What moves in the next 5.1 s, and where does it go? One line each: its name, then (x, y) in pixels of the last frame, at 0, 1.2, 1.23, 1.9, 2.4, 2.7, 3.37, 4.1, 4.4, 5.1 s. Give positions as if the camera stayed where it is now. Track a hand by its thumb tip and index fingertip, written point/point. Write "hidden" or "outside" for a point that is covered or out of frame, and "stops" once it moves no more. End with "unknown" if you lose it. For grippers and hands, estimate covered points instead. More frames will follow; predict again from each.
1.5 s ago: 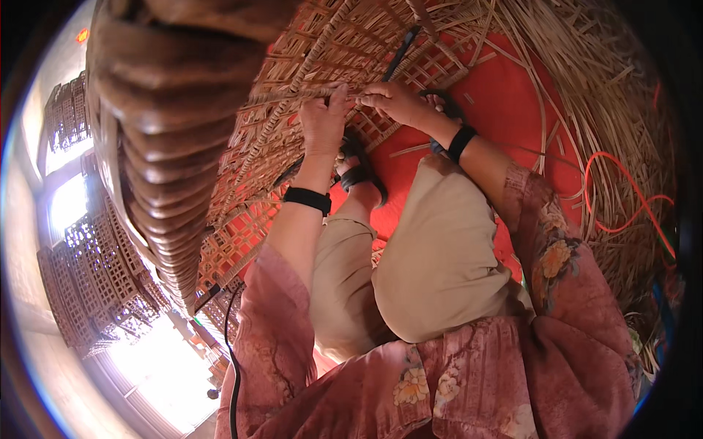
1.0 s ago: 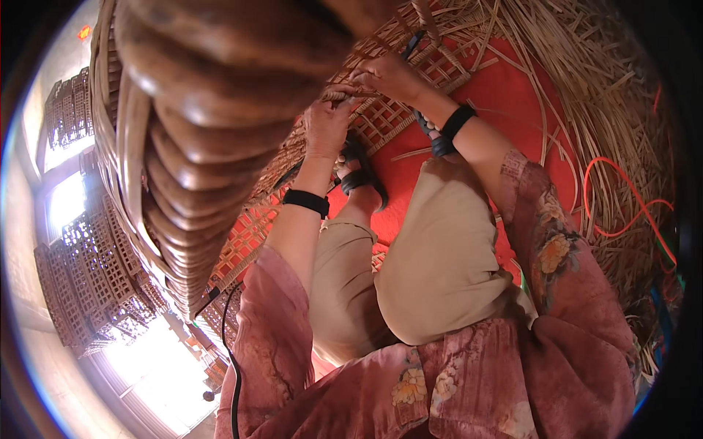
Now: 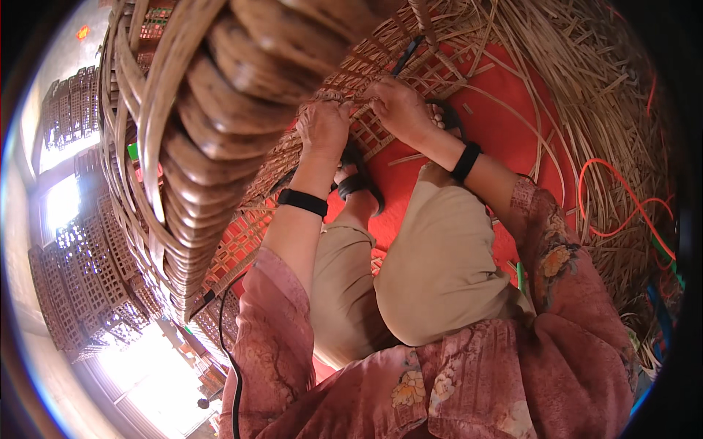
long rattan binding strip: (357, 102) (355, 114) (354, 114) (394, 101) (383, 103) (376, 105) (361, 108) (358, 108) (357, 108) (425, 151)
left hand: (349, 103)/(339, 112) (349, 97)/(354, 114) (349, 98)/(354, 115) (355, 106)/(349, 107) (357, 112)/(345, 106) (357, 103)/(343, 122) (352, 103)/(347, 102) (352, 105)/(341, 102) (356, 116)/(346, 119) (392, 186)/(383, 182)
right hand: (376, 96)/(373, 93) (354, 125)/(353, 122) (358, 125)/(357, 123) (433, 101)/(433, 102) (534, 101)/(537, 90) (482, 93)/(478, 73) (367, 113)/(352, 92) (355, 113)/(341, 96) (354, 111)/(341, 94) (361, 101)/(347, 93)

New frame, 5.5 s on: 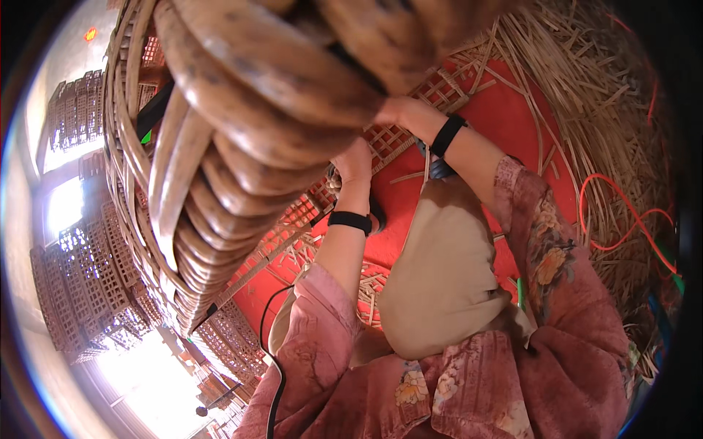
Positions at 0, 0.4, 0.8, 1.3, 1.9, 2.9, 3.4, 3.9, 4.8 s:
woven wicker chair frame: (264, 126) (263, 123) (267, 119) (269, 121) (280, 123) (268, 123) stops
long rattan binding strip: (426, 170) (426, 184) hidden hidden hidden hidden hidden hidden hidden
left hand: (358, 125)/(343, 122) (355, 117)/(343, 115) (362, 115)/(353, 115) (356, 122)/(353, 123) (352, 128)/(344, 126) (349, 130)/(347, 123) (354, 124)/(352, 125) (352, 121)/(353, 129) (348, 136)/(345, 129)
right hand: (357, 113)/(347, 112) (355, 110)/(353, 108) (365, 106)/(365, 104) (362, 115)/(362, 113) (356, 128)/(342, 114) (355, 119)/(341, 114) (365, 121)/(356, 113) (375, 128)/(366, 116) (357, 129)/(354, 119)

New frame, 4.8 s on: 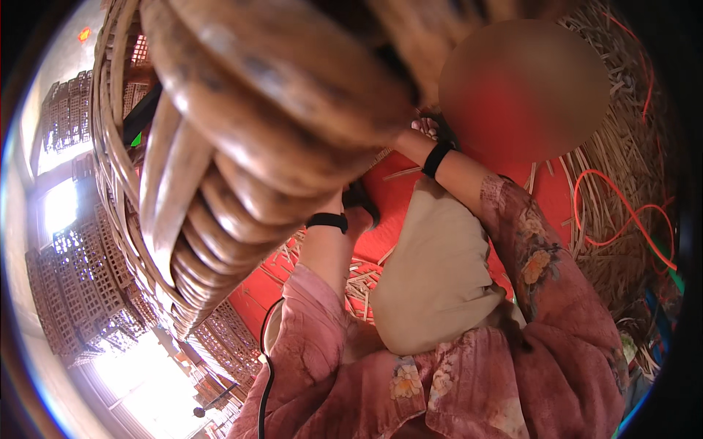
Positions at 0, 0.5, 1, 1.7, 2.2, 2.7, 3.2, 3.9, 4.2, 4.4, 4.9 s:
woven wicker chair frame: (258, 126) (264, 127) (261, 129) (266, 126) (265, 128) (270, 122) (263, 128) (292, 128) (298, 124) (288, 125) (290, 125)
left hand: (340, 134)/(337, 127) (389, 194)/(380, 195) (368, 158)/(360, 152) (351, 120)/(348, 120) (344, 133)/(344, 131) (393, 169)/(389, 165) (403, 200)/(396, 197) (365, 119)/(357, 121) (366, 116)/(358, 116) (350, 115)/(343, 118) (359, 118)/(352, 121)
right hand: (349, 127)/(346, 117) (350, 134)/(352, 124) (356, 119)/(351, 110) (362, 101)/(363, 102) (362, 111)/(361, 109) (368, 125)/(375, 123) (362, 129)/(369, 128) (373, 107)/(383, 111) (370, 108)/(377, 107) (351, 109)/(353, 105) (373, 113)/(375, 107)

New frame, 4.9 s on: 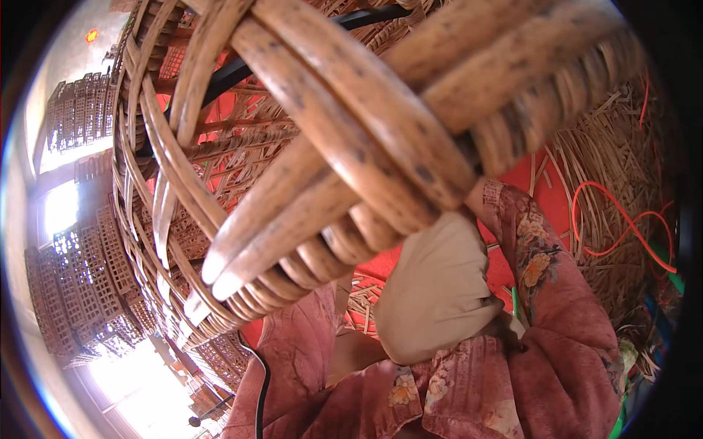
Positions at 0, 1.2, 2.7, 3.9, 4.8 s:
woven wicker chair frame: (297, 137) (311, 144) (316, 129) (246, 197) (310, 134)
left hand: (365, 132)/(357, 135) (365, 140)/(370, 133) (265, 348)/(243, 329) (171, 217)/(144, 188) (157, 133)/(150, 124)
right hand: (378, 128)/(379, 122) (361, 145)/(365, 140) (366, 144)/(369, 148) (348, 154)/(356, 158) (380, 122)/(382, 128)

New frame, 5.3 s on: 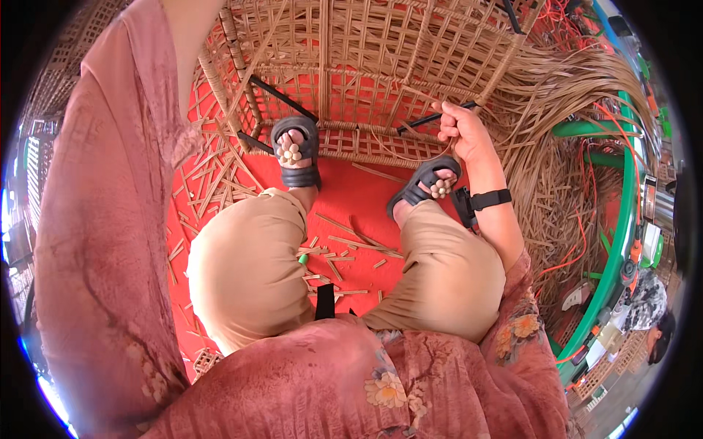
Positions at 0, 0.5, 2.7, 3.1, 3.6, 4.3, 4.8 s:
woven wicker chair frame: (365, 45) (361, 40) (353, 53) stops
long rattan binding strip: (412, 148) (417, 106) (414, 108) (403, 107) (400, 125) (401, 108) (396, 115)
right hand: (445, 103)/(436, 106) (443, 100)/(434, 105) (414, 99)/(411, 87) (403, 102)/(395, 91) (396, 87)/(398, 90) (407, 94)/(402, 90) (406, 98)/(402, 102)

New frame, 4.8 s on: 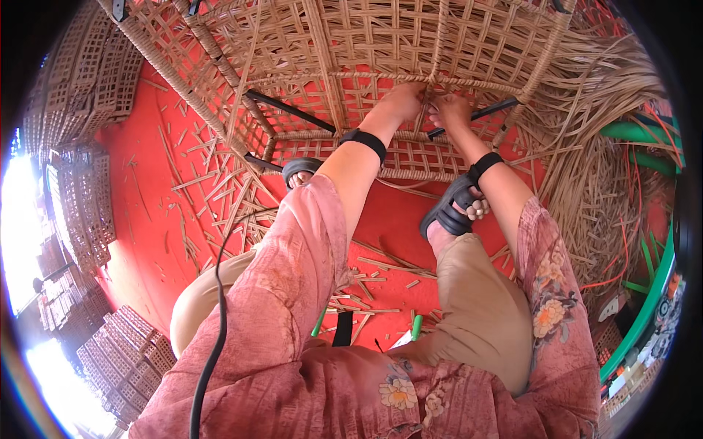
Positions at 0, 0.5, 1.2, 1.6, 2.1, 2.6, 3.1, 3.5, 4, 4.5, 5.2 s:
long rattan binding strip: (424, 119) (422, 114) (444, 205) (451, 176) (448, 177) (449, 154) (432, 189) (431, 188) (432, 188) (430, 186) (448, 170)
left hand: (423, 104)/(428, 92) (429, 144)/(415, 141) (427, 104)/(423, 87) (428, 106)/(427, 93) (416, 105)/(422, 95) (448, 176)/(438, 179) (433, 107)/(424, 96) (426, 109)/(423, 94) (419, 112)/(423, 96) (418, 107)/(418, 94) (454, 206)/(448, 201)
right hand: (434, 97)/(430, 102) (419, 101)/(426, 99) (438, 100)/(436, 95) (433, 99)/(436, 97) (428, 104)/(431, 102) (424, 105)/(428, 103) (435, 106)/(434, 100) (434, 107)/(431, 99) (431, 111)/(432, 90) (430, 112)/(429, 90) (425, 109)/(430, 105)

